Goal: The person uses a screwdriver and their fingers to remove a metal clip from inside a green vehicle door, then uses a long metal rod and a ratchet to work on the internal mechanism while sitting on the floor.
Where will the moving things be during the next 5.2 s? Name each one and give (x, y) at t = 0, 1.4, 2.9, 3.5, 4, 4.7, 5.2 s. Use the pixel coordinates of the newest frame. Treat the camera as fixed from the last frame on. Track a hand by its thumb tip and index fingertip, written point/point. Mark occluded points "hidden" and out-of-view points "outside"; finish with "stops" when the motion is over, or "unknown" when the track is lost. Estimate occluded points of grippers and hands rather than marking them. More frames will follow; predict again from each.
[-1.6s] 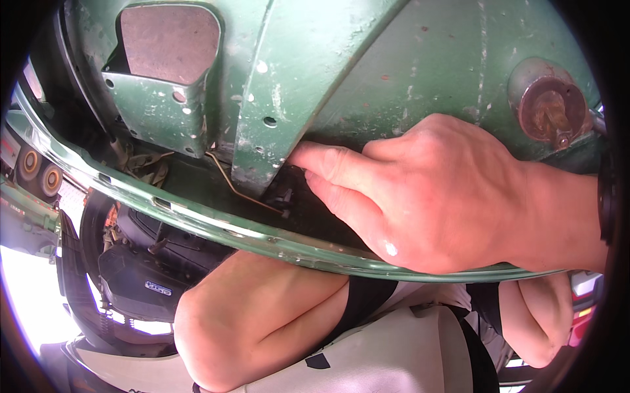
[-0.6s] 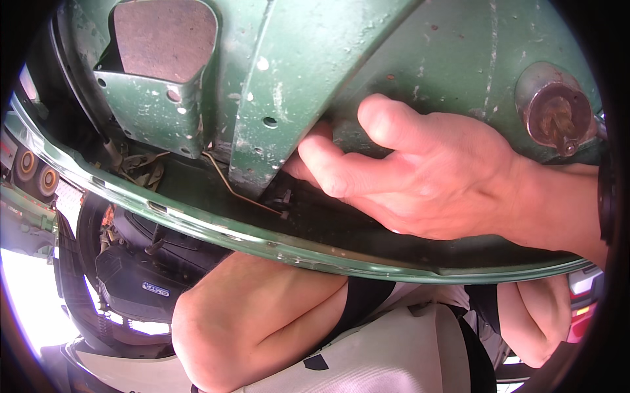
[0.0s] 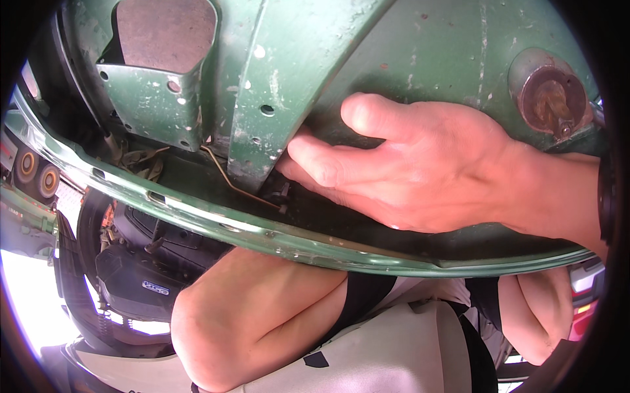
left hand: (318, 295)/(335, 273) (318, 302)/(323, 272) (330, 312)/(324, 275) (302, 286)/(299, 257) (142, 252)/(165, 233) unknown
right hand: (372, 180)/(338, 151) (382, 169)/(358, 146) (372, 174)/(355, 152) (374, 163)/(358, 142) (359, 156)/(338, 138) (341, 162)/(311, 146) (347, 159)/(317, 145)

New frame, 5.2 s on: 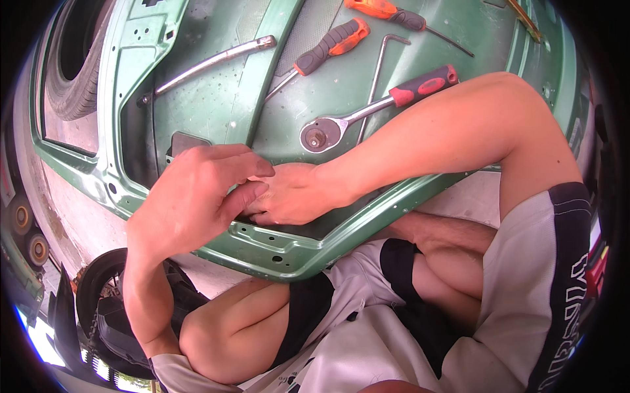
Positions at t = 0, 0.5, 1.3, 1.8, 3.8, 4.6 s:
long chrome extension bar with socket: (210, 62) (210, 62) (140, 168) (161, 167) (344, 170) (306, 149)
left hand: (259, 189)/(264, 175) (304, 69)/(316, 51) (81, 58)/(97, 17) (101, 89)/(117, 51) (254, 287)/(267, 269) (258, 271)/(263, 260)
right hand: (274, 213)/(260, 210) (272, 218)/(257, 212) (276, 213)/(257, 212) (285, 217)/(265, 215) (415, 135)/(393, 143) (320, 121)/(322, 114)

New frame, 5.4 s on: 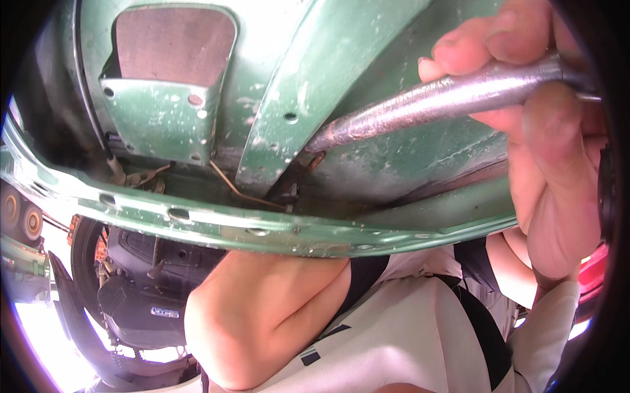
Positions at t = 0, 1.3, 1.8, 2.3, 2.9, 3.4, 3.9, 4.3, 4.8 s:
long chrome extension bar with socket: (453, 96) (473, 97) (463, 95) (457, 106) (460, 91) (467, 87) hidden hidden hidden
left hand: (346, 310)/(359, 281) (355, 300)/(358, 278) (351, 308)/(354, 284) (352, 303)/(354, 279) (350, 311)/(351, 280) (354, 308)/(357, 280) (359, 307)/(357, 283) (360, 307)/(360, 284) (354, 309)/(356, 284)
right hand: (521, 3)/outside (576, 103)/(539, 16) (550, 81)/(530, 23) (558, 92)/(540, 39) (570, 74)/(544, 28) (558, 70)/(528, 19) unknown

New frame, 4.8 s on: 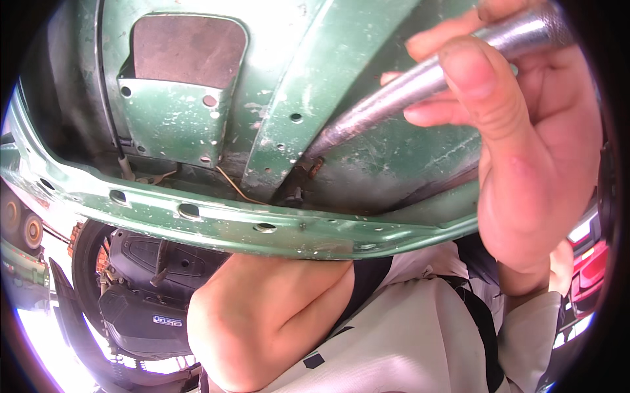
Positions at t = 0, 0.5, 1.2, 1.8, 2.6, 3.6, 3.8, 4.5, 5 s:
long chrome extension bar with socket: hidden hidden hidden (434, 53) (434, 94) (441, 86) (445, 90) (457, 95) (467, 110)
left hand: (359, 302)/(359, 277) (360, 304)/(366, 280) (361, 308)/(366, 281) (360, 303)/(368, 279) (355, 290)/(366, 262) (344, 333)/(382, 245) (346, 333)/(383, 251) (350, 319)/(375, 269) (361, 297)/(386, 270)

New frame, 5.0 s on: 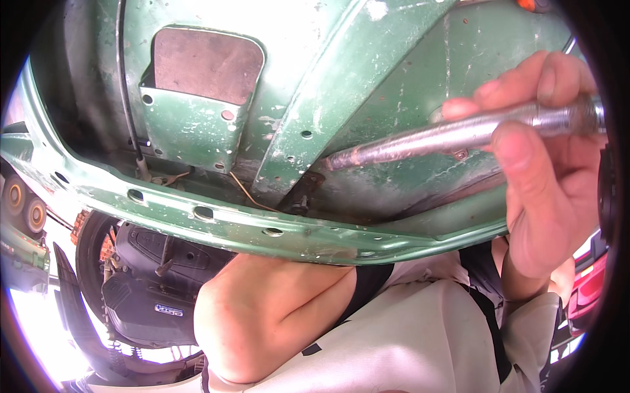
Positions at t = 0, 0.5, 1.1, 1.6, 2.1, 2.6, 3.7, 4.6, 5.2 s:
long chrome extension bar with socket: (463, 134) (465, 169) (496, 143) stops
screwdriver with gray and orange grip: (532, 4) (532, 4) (532, 4) (532, 4) (532, 4) (583, 247) (371, 204) (354, 197) (363, 195)
left hand: (357, 295)/(381, 271) (369, 272)/(382, 255) (343, 356)/(380, 339) (361, 368)/(407, 347) (360, 345)/(395, 332) (365, 293)/(379, 270) (350, 296)/(367, 270) (337, 298)/(355, 272) (346, 307)/(371, 284)
right hand: (525, 128)/(527, 61) (508, 209)/(545, 163) unknown

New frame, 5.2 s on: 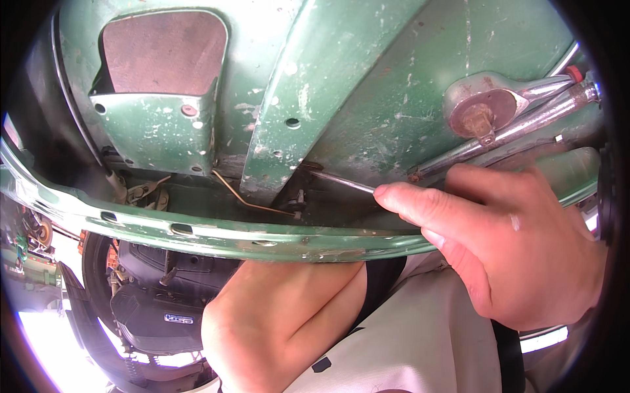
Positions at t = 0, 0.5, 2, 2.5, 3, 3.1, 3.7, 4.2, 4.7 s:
long chrome extension bar with socket: (512, 131) (512, 131) (512, 131) (512, 131) (551, 183) (570, 206) (487, 41) (451, 74) (517, 59)
left hand: (358, 319)/(385, 294) (362, 319)/(383, 288) (366, 329)/(388, 295) (374, 335)/(396, 296) (384, 339)/(412, 298) (387, 343)/(416, 302) (376, 332)/(400, 277) (367, 341)/(384, 275) (355, 364)/(365, 312)

